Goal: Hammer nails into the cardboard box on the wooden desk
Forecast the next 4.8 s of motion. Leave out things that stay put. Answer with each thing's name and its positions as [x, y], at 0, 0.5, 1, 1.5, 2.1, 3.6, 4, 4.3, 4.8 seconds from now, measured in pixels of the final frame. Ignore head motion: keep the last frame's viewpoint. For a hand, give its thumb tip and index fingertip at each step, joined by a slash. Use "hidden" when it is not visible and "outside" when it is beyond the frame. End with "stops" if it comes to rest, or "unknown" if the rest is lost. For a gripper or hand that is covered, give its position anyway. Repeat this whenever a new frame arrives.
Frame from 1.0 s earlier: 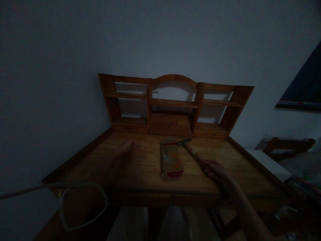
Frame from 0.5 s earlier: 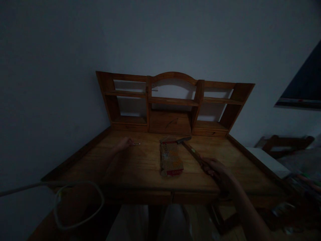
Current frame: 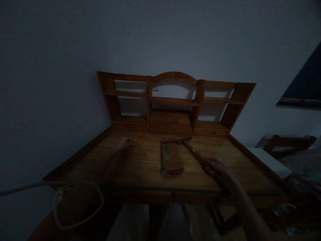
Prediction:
small metal nail: [134, 144] [136, 145] [137, 145] [156, 144] [165, 151] [168, 153] stops
left hand: [134, 144]/[134, 144] [134, 144]/[133, 145] [139, 143]/[136, 144] [153, 142]/[153, 140] [164, 150]/[160, 141] [168, 154]/[167, 151] [167, 155]/[166, 153] stops
right hand: [202, 157]/[204, 164] [202, 158]/[203, 165] [202, 158]/[204, 165] [202, 157]/[203, 165] [202, 158]/[204, 165] [202, 157]/[204, 165] [203, 158]/[205, 164] [206, 169]/[209, 168] [204, 176]/[206, 173]

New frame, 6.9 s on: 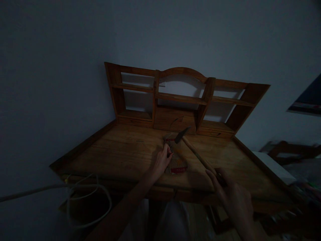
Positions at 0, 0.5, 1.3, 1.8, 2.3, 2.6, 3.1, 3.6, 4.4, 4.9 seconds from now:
wooden-handled hammer: [197, 154] [198, 157] [200, 159] [201, 159] [200, 152] [199, 156] stops
small metal nail: hidden hidden hidden hidden hidden hidden hidden hidden [155, 149] [164, 152]
left hand: [171, 154]/[171, 152] [172, 154]/[175, 149] [174, 153]/[175, 152] [173, 152]/[175, 150] [169, 150]/[173, 145] [170, 150]/[173, 145] [170, 151]/[174, 145] [138, 141]/[135, 140] [154, 147]/[155, 148] [164, 151]/[164, 151]
right hand: [212, 177]/[215, 172] [214, 177]/[214, 175] [214, 179]/[215, 177] [216, 179]/[216, 177] [210, 165]/[210, 172] stops

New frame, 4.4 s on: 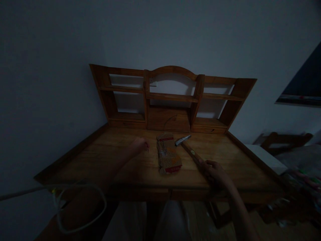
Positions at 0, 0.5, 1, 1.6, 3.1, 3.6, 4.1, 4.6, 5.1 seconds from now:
wooden-handled hammer: [193, 153] [193, 153] [192, 153] [193, 153] [193, 153] [193, 153] [192, 152] [191, 156] [203, 151]
small metal nail: [148, 150] [156, 153] [165, 153] [167, 154] stops
left hand: [147, 148]/[148, 149] [157, 152]/[157, 151] [165, 153]/[165, 155] stops
right hand: [202, 161]/[203, 169] [201, 160]/[202, 168] [201, 160]/[203, 168] [202, 160]/[203, 168] [201, 160]/[203, 168] [202, 160]/[202, 168] [201, 161]/[203, 169] [207, 177]/[209, 174] [214, 178]/[217, 173]

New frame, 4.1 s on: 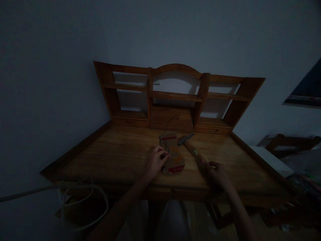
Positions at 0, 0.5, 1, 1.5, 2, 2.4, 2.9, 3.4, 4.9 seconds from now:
wooden-handled hammer: [196, 153] [195, 156] [208, 151] [203, 161] [204, 158] [203, 157] [193, 155] [190, 156] [185, 153]
right hand: [204, 161]/[206, 169] [211, 179]/[213, 175] [219, 180]/[221, 175] [228, 182]/[234, 176] [227, 179]/[234, 175] [224, 179]/[233, 175] [213, 175]/[221, 172] [209, 176]/[215, 174] [201, 168]/[208, 168]

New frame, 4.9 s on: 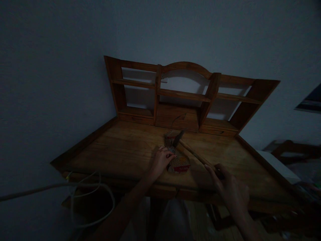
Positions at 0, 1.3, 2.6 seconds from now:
wooden-handled hammer: [193, 153] [189, 138] [189, 133]
right hand: [209, 169]/[216, 170] [203, 151]/[208, 155] [199, 145]/[205, 150]

